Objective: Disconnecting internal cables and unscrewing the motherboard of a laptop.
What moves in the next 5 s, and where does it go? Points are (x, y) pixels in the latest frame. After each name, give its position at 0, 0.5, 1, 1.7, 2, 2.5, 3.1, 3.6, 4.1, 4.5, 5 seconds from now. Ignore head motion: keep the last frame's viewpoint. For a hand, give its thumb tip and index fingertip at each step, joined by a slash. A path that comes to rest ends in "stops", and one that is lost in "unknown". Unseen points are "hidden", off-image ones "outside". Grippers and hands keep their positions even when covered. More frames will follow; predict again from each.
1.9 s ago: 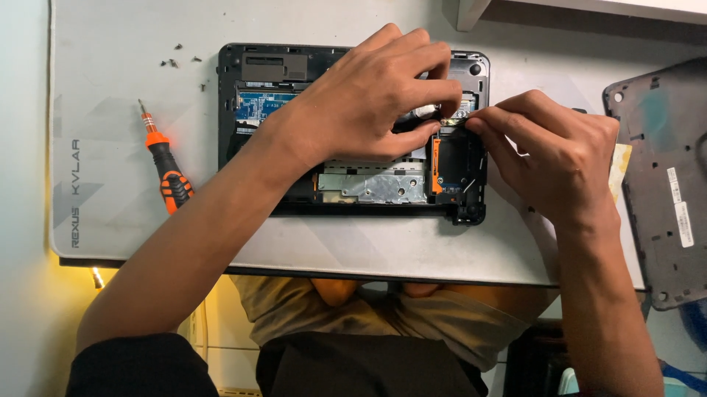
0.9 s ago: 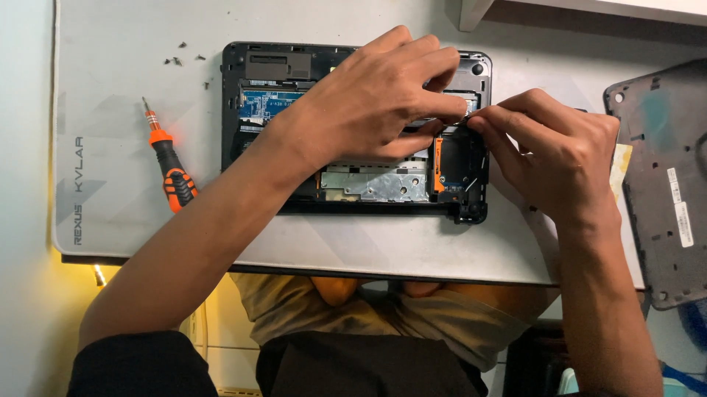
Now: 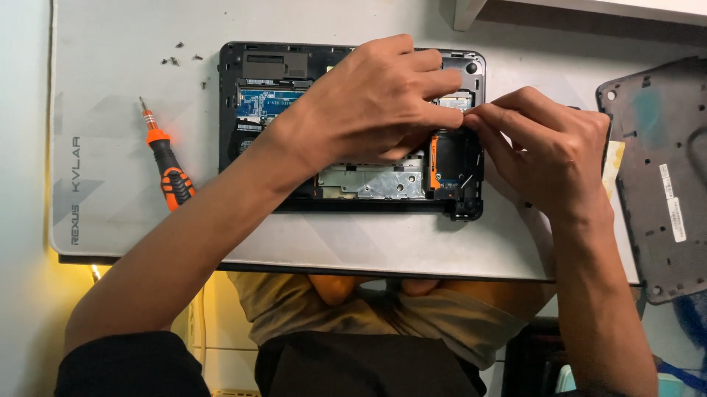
black curved tweezers: hidden hidden hidden hidden hidden hidden hidden hidden (526, 93) (514, 119) (503, 125)
left hand: (439, 112)/(439, 113) (441, 117)/(423, 117) (436, 112)/(427, 116) (433, 113)/(427, 114) (433, 111)/(430, 115) (433, 111)/(424, 113) (430, 112)/(426, 113) (431, 111)/(424, 112) (425, 127)/(435, 125) (434, 130)/(452, 116) (430, 130)/(446, 109)
right hand: (476, 111)/(476, 112) (475, 111)/(475, 113) (475, 110)/(478, 112) (473, 105)/(475, 108) (472, 108)/(475, 109) (477, 105)/(475, 109) (478, 101)/(473, 117) (487, 102)/(488, 113) (511, 85)/(510, 72) (479, 131)/(483, 96) (476, 134)/(472, 116)

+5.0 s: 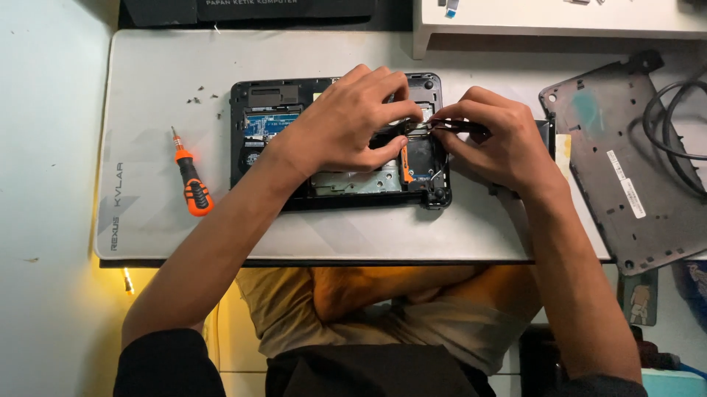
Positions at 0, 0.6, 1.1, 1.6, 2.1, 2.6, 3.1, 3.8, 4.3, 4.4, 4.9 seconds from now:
black curved tweezers: (462, 127) (462, 119) (461, 115) (486, 119) hidden hidden hidden hidden hidden hidden hidden
right hand: (442, 137)/(435, 122) (443, 127)/(444, 116) (439, 119)/(444, 110) (453, 125)/(460, 108) (450, 133)/(440, 122) (445, 131)/(433, 122) (447, 131)/(437, 121) (446, 124)/(440, 121) (448, 123)/(438, 125) stops

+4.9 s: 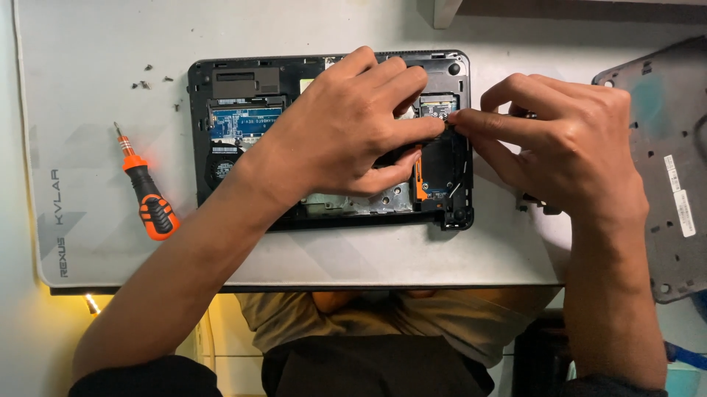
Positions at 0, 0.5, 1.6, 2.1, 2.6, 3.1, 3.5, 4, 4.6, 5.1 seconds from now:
black curved tweezers: hidden hidden hidden hidden (516, 105) (502, 134) (489, 130) (499, 129) (482, 143) (485, 143)
thin black antenna cable: (449, 125) (451, 124) hidden hidden (456, 136) (456, 139) (449, 137) (454, 121) (449, 124) (452, 127)
left hand: (413, 141)/(428, 120) (414, 144)/(428, 120) (416, 144)/(429, 117) (417, 142)/(426, 118) (415, 151)/(438, 131) (427, 149)/(429, 125) (433, 187)/(441, 170) (429, 173)/(441, 158) (422, 146)/(449, 104) (425, 149)/(436, 111)
right hand: (476, 119)/(461, 122) (477, 115)/(460, 119) (476, 114)/(462, 119) (471, 110)/(458, 109) (485, 113)/(481, 80) (464, 145)/(463, 129) (451, 133)/(452, 113) (486, 143)/(459, 114) (478, 151)/(458, 118) (480, 152)/(458, 116)

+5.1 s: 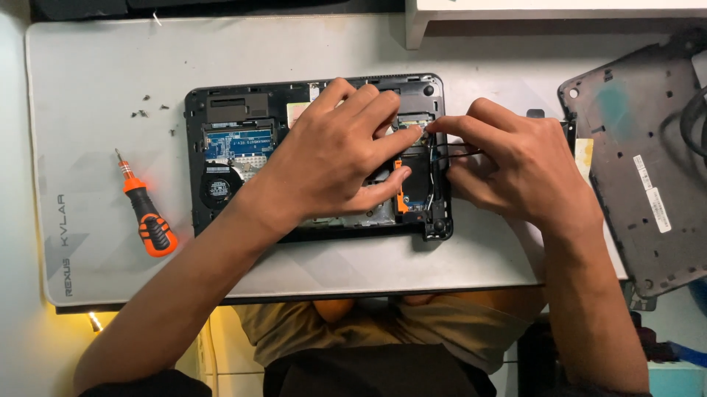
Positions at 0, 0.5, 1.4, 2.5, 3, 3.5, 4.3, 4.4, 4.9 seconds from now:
orange and black screwdriver: (144, 206) (144, 206) (144, 206) (144, 206) (144, 206) (144, 206) (144, 206) (148, 210) (189, 136)
black curved tweezers: (462, 150) (473, 152) (495, 110) (466, 137) (482, 124) (478, 138) (167, 168) (161, 173) (126, 200)
left hand: (404, 158)/(412, 123) (407, 163)/(414, 136) (407, 168)/(421, 134) outside unknown
right hand: (459, 159)/(435, 127) (470, 164)/(442, 143) (473, 125)/(471, 87) (441, 139)/(434, 121) (453, 119)/(448, 105) (457, 130)/(455, 121) (153, 176)/(146, 139) (154, 175)/(156, 154) (178, 150)/(164, 125)

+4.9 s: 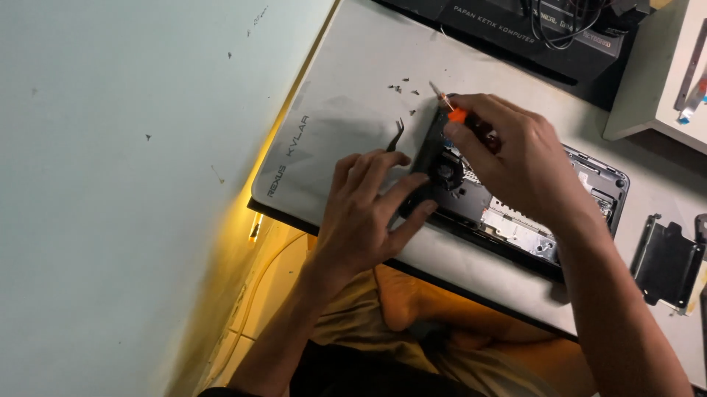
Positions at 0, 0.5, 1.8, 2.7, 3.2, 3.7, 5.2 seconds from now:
orange and black screwdriver: (470, 125) (470, 126) (663, 172) (655, 174) (671, 162) outside outside
black curved tweezers: (393, 143) (371, 151) (353, 147) stops
small black screw: (412, 112) (412, 112) (582, 133) (578, 144) (579, 156) (624, 182) hidden
left hand: (426, 198)/(421, 171) (411, 193)/(395, 172) (590, 139)/(590, 136) (587, 145)/(593, 142) (585, 155)/(590, 152) (633, 179)/(628, 177) (669, 195)/(686, 187)
right hand: (455, 130)/(445, 108) (455, 127)/(451, 105) (625, 177)/(640, 152) (627, 182)/(643, 153) (666, 160)/(701, 144) (697, 162)/outside (684, 158)/outside

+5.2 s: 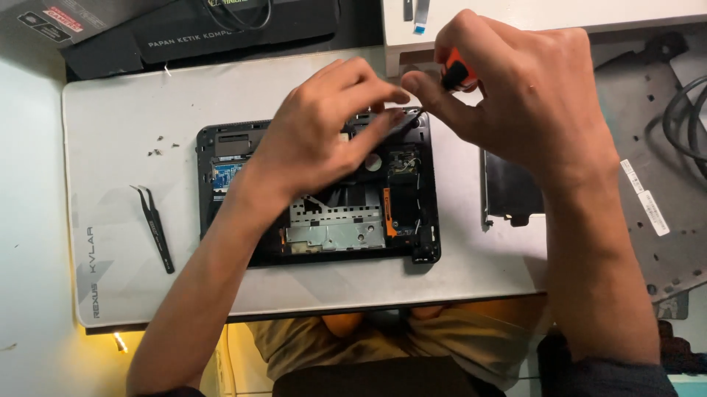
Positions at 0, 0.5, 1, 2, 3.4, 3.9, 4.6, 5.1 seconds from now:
orange and black screwdriver: (452, 78) (450, 66) (443, 88) (440, 72) (402, 78) (421, 93) (421, 89) (415, 83)
right hand: (416, 62)/(455, 64) (440, 51)/(447, 43) (451, 80)/(443, 58) (398, 70)/(467, 57) (366, 78)/(459, 98) (389, 87)/(448, 67) (386, 94)/(458, 80) (405, 70)/(454, 75)

